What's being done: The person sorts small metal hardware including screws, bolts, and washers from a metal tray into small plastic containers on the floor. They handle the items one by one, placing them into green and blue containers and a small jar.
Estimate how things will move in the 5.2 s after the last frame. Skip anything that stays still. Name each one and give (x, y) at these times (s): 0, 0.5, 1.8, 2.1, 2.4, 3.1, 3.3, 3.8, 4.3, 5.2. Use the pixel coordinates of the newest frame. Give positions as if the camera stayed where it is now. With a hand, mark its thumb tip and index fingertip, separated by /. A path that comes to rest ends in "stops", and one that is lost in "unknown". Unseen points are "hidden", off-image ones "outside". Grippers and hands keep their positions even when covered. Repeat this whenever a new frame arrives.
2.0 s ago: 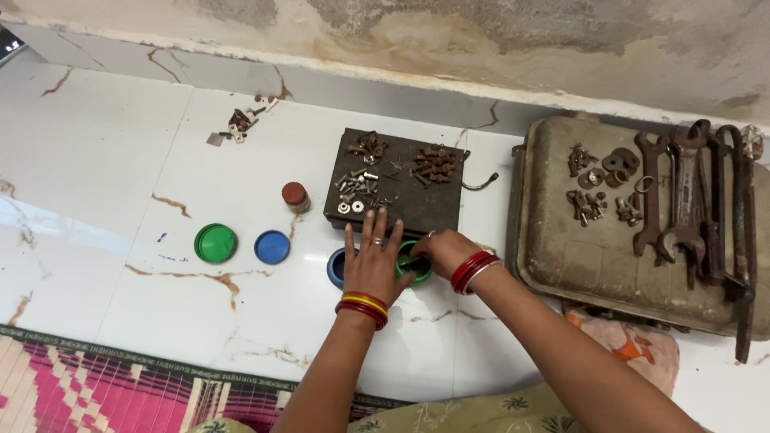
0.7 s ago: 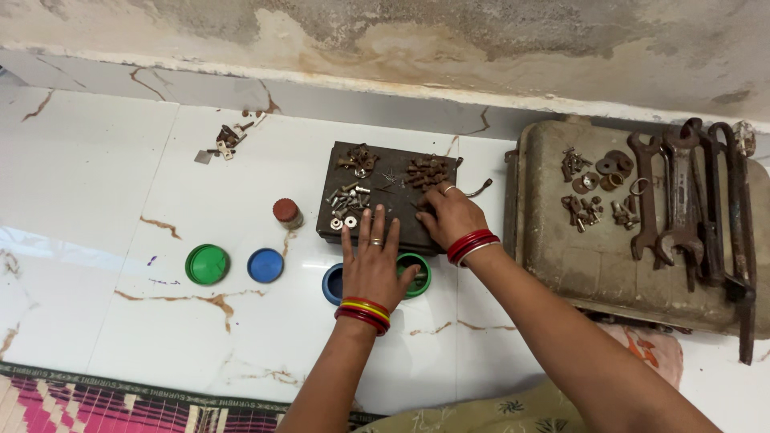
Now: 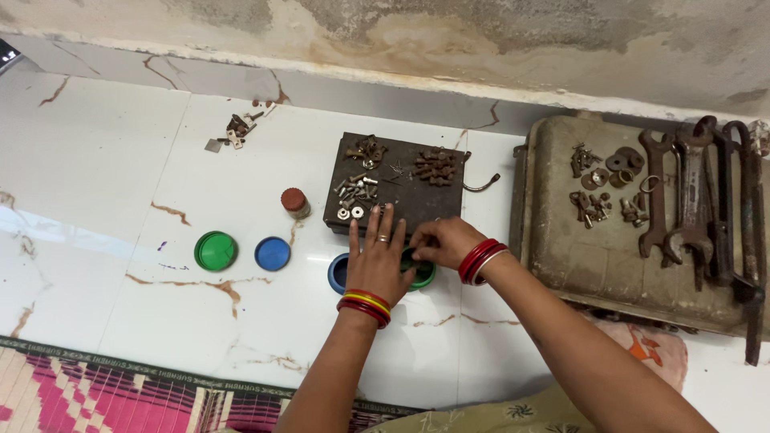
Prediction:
left hand: (412, 273)/(400, 220) (411, 266)/(397, 217) (388, 258)/(394, 220) stops
right hand: (419, 257)/(419, 247) (440, 212)/(440, 184) (428, 216)/(425, 188) (426, 227)/(424, 214) (415, 261)/(410, 246) (439, 213)/(440, 204) (436, 216)/(439, 204) (411, 254)/(413, 238) (439, 214)/(438, 198) (423, 230)/(421, 222)

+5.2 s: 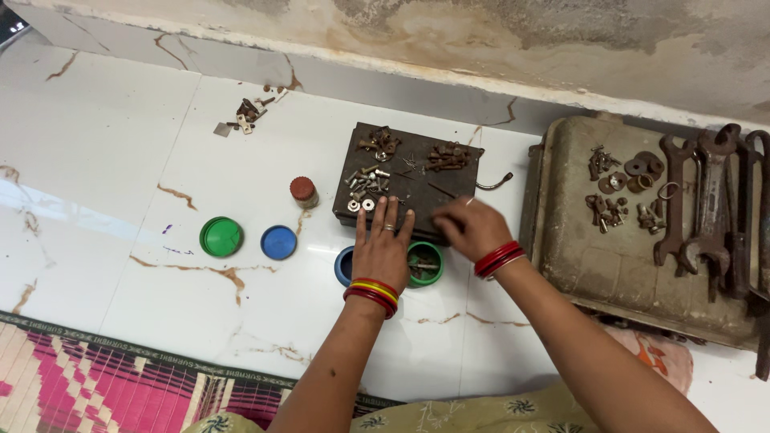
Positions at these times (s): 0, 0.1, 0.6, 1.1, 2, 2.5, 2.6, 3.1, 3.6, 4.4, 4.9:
long thin rusty screw: (442, 190) (440, 190) (432, 244) hidden hidden hidden hidden hidden hidden hidden hidden
right hand: (438, 220)/(437, 213) (452, 206)/(453, 190) (450, 236)/(446, 229) (445, 202)/(448, 163) (442, 195)/(452, 146) (454, 188)/(452, 169) (453, 188)/(452, 171) (432, 243)/(431, 232) (441, 215)/(445, 186) (446, 211)/(444, 202) (423, 255)/(424, 245)

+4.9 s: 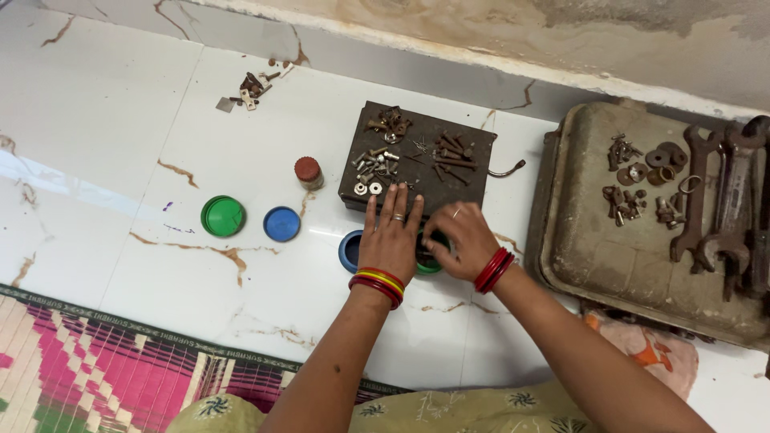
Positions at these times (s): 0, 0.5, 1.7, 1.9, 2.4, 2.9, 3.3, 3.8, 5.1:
short rusty screw: (438, 173) (438, 173) (438, 173) (438, 173) (435, 174) (424, 238) hidden hidden hidden
long rusty bolt: (457, 162) (457, 162) (457, 162) (457, 162) (457, 162) (457, 162) (444, 166) (435, 213) hidden
right hand: (430, 245)/(432, 234) (463, 191)/(470, 180) (458, 204)/(454, 198) (455, 199)/(451, 185) (439, 186)/(436, 171) (433, 241)/(427, 232) (460, 187)/(462, 167) (446, 211)/(446, 201) (433, 252)/(432, 240)

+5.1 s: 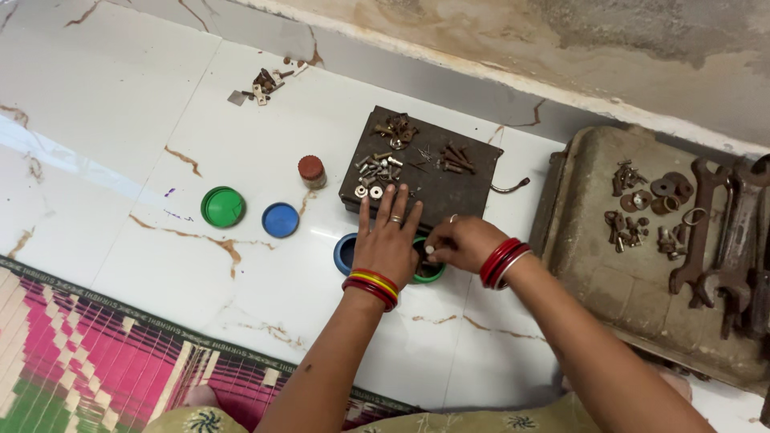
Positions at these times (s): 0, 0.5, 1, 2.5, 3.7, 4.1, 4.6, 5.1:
slim metal bolt: hidden hidden hidden (452, 183) (425, 259) hidden hidden hidden
left hand: (413, 246)/(418, 202) (408, 237)/(412, 201) (407, 237)/(413, 197) (402, 236)/(415, 202) (406, 241)/(415, 204) (410, 276)/(419, 252) (425, 270)/(420, 253) (428, 270)/(416, 250)
right hand: (433, 260)/(433, 248) (445, 185)/(446, 157) (437, 186)/(442, 162) (443, 259)/(443, 249) (438, 256)/(435, 256) (446, 250)/(445, 252) (441, 257)/(441, 261) (441, 249)/(439, 249)

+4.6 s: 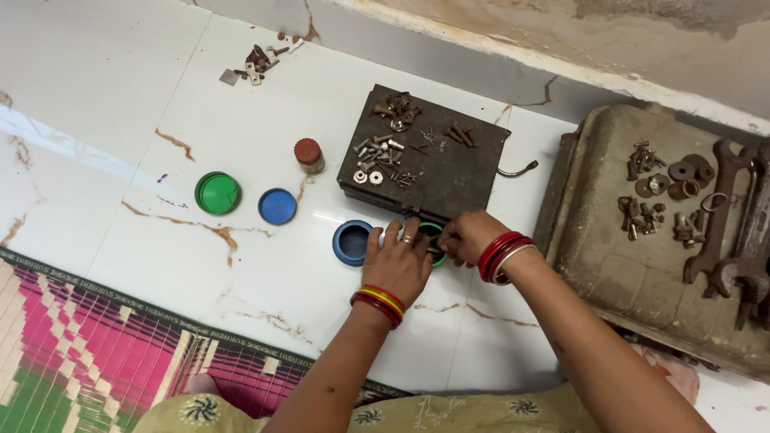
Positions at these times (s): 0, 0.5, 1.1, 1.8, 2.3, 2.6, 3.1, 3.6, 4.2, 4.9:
green plastic container: (428, 244) (428, 244) (428, 244) (429, 244) (424, 237) (426, 240) (425, 239) (425, 239) (420, 240) (447, 261)
left hand: (428, 258)/(424, 241) (432, 258)/(419, 237) (423, 259)/(416, 257) (437, 277)/(434, 251) (417, 257)/(415, 250) (430, 266)/(424, 242) (427, 229)/(421, 184) (432, 238)/(419, 187) (436, 267)/(398, 222) (461, 287)/(430, 233)
right hand: (445, 245)/(446, 248) (446, 237)/(443, 236) (443, 228)/(442, 229) (454, 260)/(444, 229) (445, 249)/(445, 238) (447, 252)/(447, 239) (488, 155)/(476, 119) (475, 151)/(478, 125) (429, 249)/(424, 230) (470, 172)/(465, 158)

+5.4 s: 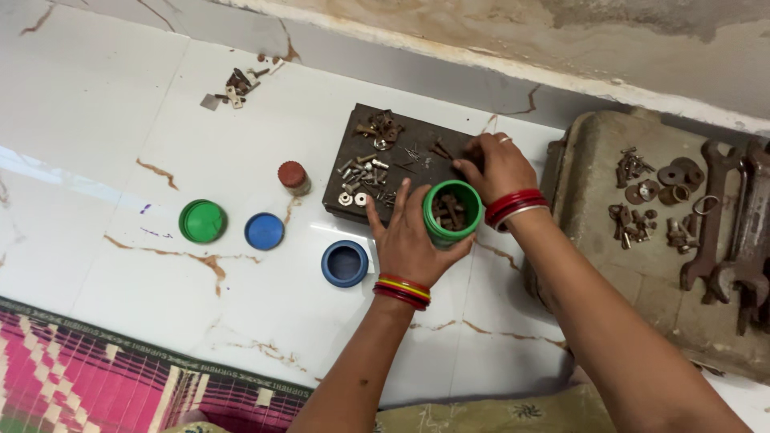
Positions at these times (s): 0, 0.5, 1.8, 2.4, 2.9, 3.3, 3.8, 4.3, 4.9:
green plastic container: (452, 212) (454, 212) (421, 278) (406, 279) (382, 262) (390, 257) stops
left hand: (472, 237)/(425, 187) (471, 237)/(430, 189) (437, 302)/(403, 253) (414, 300)/(385, 256) (390, 286)/(361, 243) (385, 279)/(356, 231) (383, 250)/(369, 202) (388, 232)/(379, 188) (400, 222)/(381, 176)
right hand: (459, 163)/(475, 152) (486, 162)/(489, 153) (427, 217)/(431, 206) (432, 242)/(431, 210) (426, 264)/(420, 214) (433, 249)/(421, 202) (458, 256)/(431, 205) (444, 233)/(434, 184) (443, 222)/(437, 167)

